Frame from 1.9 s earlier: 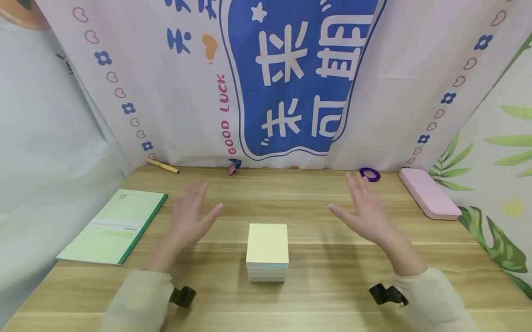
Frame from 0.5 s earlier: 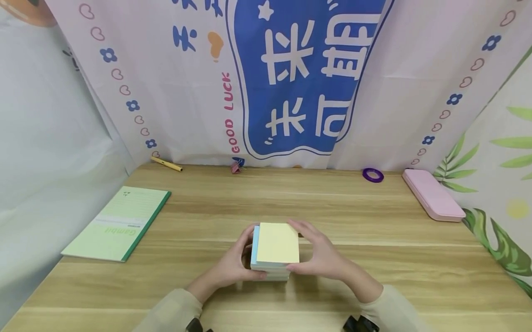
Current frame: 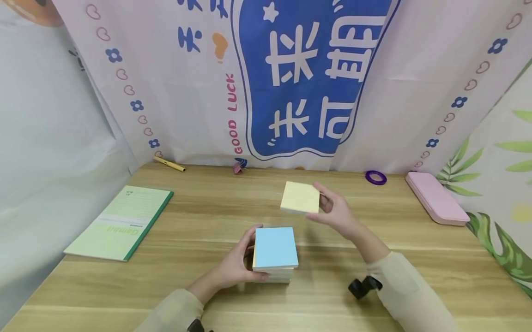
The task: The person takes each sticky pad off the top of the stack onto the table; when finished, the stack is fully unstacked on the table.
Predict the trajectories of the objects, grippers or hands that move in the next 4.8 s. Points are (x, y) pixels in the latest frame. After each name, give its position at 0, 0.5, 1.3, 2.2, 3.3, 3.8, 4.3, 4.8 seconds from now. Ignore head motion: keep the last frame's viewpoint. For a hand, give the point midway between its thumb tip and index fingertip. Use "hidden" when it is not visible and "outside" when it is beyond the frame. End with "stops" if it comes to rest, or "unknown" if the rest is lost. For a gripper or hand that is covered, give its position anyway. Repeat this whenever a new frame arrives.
yellow sticky note pad: (300, 197) (270, 186) (251, 189) (247, 190) stops
blue sticky note pad: (275, 247) (275, 247) (275, 247) (275, 247) (277, 245) (296, 225) (292, 194) (287, 189)
right hand: (303, 199) (271, 185) (252, 189) (268, 192) (281, 248) (300, 226) (295, 196) (288, 189)

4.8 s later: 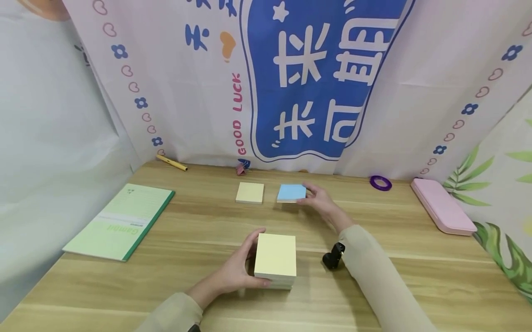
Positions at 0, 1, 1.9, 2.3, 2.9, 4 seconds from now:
yellow sticky note pad: (276, 255) (276, 255) (276, 255) (283, 255) (299, 249) (332, 197)
right hand: (292, 192) (290, 192) (281, 244) (278, 254) (295, 247) (330, 198)

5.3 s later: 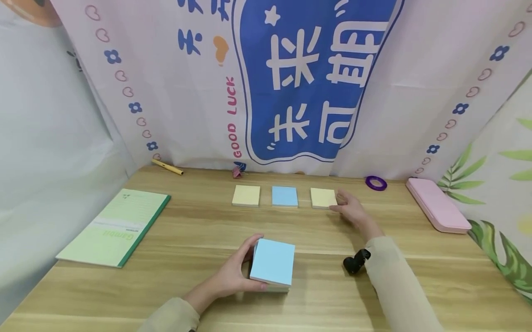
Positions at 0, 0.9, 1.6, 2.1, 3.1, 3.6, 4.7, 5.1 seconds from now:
blue sticky note pad: (273, 261) (273, 261) (277, 260) (306, 236) (368, 203) stops
right hand: (327, 198) (281, 246) (280, 257) (310, 235) (372, 201) (370, 201) (283, 249) (272, 259)

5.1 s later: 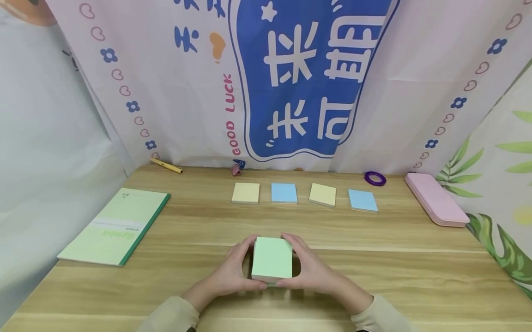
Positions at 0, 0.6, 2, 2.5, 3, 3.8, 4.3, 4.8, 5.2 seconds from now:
green sticky note pad: (273, 258) (296, 240) (258, 220) stops
blue sticky note pad: hidden (271, 260) (271, 260) (271, 260) (271, 260) (282, 257) (291, 252) (305, 231) (298, 220)
right hand: (272, 256) (293, 240) (260, 216) (270, 225) (274, 250) (279, 257) (290, 250) (303, 231) (297, 218)

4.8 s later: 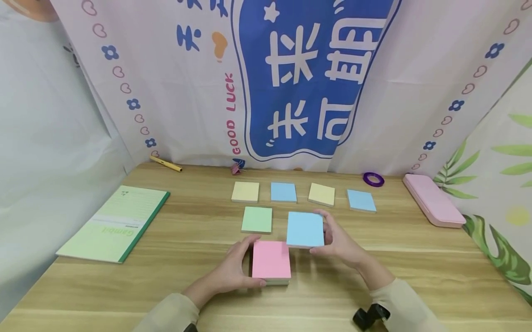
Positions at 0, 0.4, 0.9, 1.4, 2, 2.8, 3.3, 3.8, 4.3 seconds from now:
blue sticky note pad: (305, 230) (298, 219) stops
pink sticky note pad: (271, 260) (271, 260) (271, 260) (271, 260) (271, 260) (273, 259) (292, 251) (318, 232) (354, 222)
right hand: (303, 230) (297, 217) (298, 215) (306, 220) (288, 238) (275, 259) (291, 249) (320, 231) (356, 221)

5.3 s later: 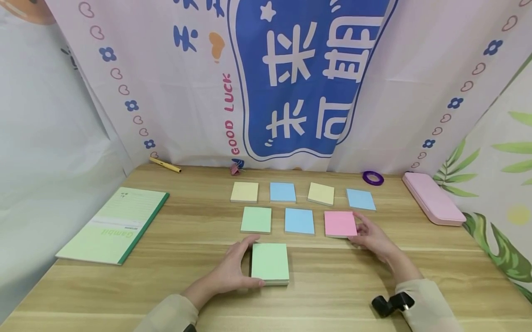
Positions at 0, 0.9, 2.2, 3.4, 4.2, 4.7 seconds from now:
green sticky note pad: (270, 262) (270, 262) (285, 259) (383, 229) (388, 231) (388, 232)
right hand: (344, 225) (290, 247) (286, 256) (387, 229) (393, 231) (398, 225)

